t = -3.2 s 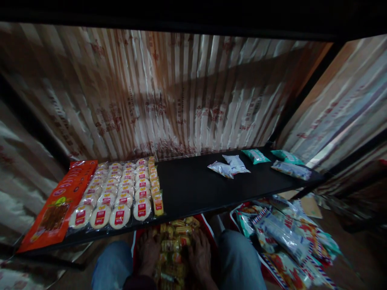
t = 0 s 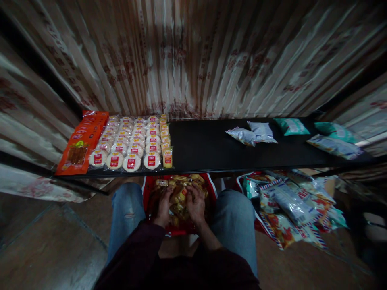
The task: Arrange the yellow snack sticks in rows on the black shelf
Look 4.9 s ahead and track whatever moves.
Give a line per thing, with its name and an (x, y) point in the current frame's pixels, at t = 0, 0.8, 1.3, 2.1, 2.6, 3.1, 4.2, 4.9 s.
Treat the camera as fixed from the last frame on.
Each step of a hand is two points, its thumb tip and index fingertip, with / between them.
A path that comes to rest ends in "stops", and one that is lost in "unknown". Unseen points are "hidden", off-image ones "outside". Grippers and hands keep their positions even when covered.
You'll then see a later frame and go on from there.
yellow wrapped snack stick: hidden (175, 192) (182, 194) (182, 189) (183, 188) (183, 188) (190, 195) (188, 188)
right hand: (190, 194)/(187, 188) (188, 193)/(184, 188) (189, 187)/(187, 180) (193, 187)/(191, 183) (194, 188)/(190, 185) (191, 188)/(187, 186) unknown

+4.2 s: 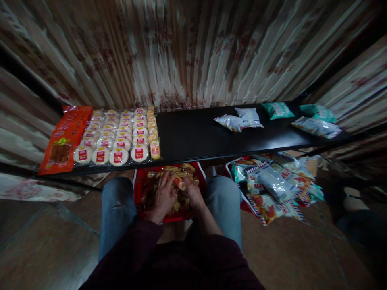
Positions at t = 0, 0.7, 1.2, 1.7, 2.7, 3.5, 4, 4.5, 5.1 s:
yellow wrapped snack stick: (179, 183) (178, 176) (181, 171) (184, 169) (188, 168) (193, 161) (195, 149) (193, 147) (186, 138)
left hand: (174, 190)/(176, 175) (175, 184)/(173, 178) (180, 176)/(177, 176) (183, 176)/(179, 175) (184, 178)/(183, 173) (186, 174)/(191, 170) (187, 161)/(193, 156) (188, 158)/(191, 151) (186, 146)/(185, 142)

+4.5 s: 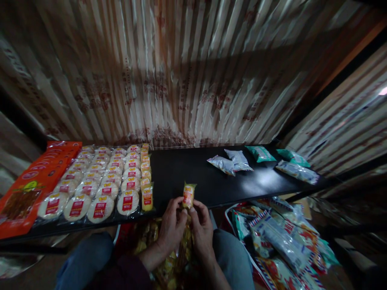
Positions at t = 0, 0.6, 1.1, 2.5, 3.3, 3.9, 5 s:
yellow wrapped snack stick: (189, 196) (181, 185) (178, 179) (170, 162) (168, 159) (167, 154) (159, 147)
left hand: (184, 211)/(186, 201) (181, 195)/(179, 189) (177, 187)/(179, 183) (170, 173)/(170, 166) (169, 167)/(170, 163) (170, 161)/(172, 157) (163, 153)/(162, 153)
right hand: (192, 208)/(192, 203) (185, 197)/(185, 193) (183, 194)/(181, 190) (171, 170)/(173, 166) (169, 165)/(171, 165) (169, 160)/(171, 159) (163, 155)/(162, 154)

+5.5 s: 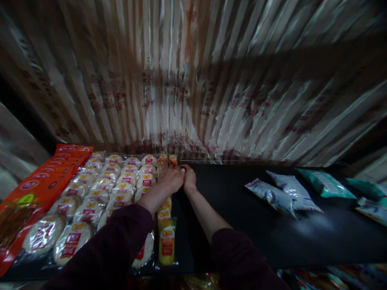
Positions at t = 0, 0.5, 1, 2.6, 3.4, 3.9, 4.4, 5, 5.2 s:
left hand: (182, 169)/(180, 171) (181, 169)/(178, 171) (179, 168)/(175, 165) (194, 192)/(195, 179) outside outside outside outside outside
right hand: (181, 171)/(178, 168) (180, 170)/(176, 167) (180, 169)/(176, 166) (185, 181)/(182, 176) outside outside outside/(191, 282) outside/(198, 283) outside

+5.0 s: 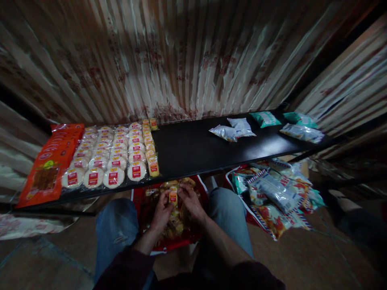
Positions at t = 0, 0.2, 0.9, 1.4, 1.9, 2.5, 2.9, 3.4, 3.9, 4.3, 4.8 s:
yellow wrapped snack stick: (173, 196) (175, 196) (176, 196) (175, 195) (174, 197) (174, 194) (175, 195) (180, 195) (179, 192) (182, 185) (182, 175)
left hand: (175, 204)/(171, 192) (176, 203)/(170, 192) (175, 201)/(173, 195) (176, 201)/(172, 195) (172, 199)/(172, 198) (176, 200)/(172, 194) (176, 204)/(172, 191) (177, 204)/(175, 194) (178, 201)/(176, 197) (178, 196)/(178, 192) (177, 190)/(179, 180)
right hand: (178, 190)/(179, 185) (178, 195)/(180, 191) (179, 196)/(181, 194) (179, 196)/(179, 197) (180, 195)/(179, 197) (179, 196)/(178, 199) (176, 199)/(175, 201) (181, 198)/(178, 196) (182, 198)/(182, 192) (185, 193)/(185, 190) (187, 181)/(186, 178)

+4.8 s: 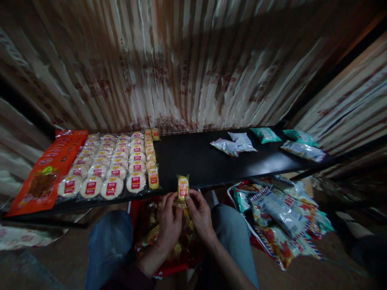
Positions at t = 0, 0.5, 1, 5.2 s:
yellow wrapped snack stick: (183, 189) (185, 176) (179, 158) hidden
left hand: (177, 205)/(179, 194) (179, 194)/(180, 181) (180, 173)/(178, 162) unknown
right hand: (187, 196)/(186, 193) (187, 184)/(187, 180) (182, 165)/(182, 164) unknown

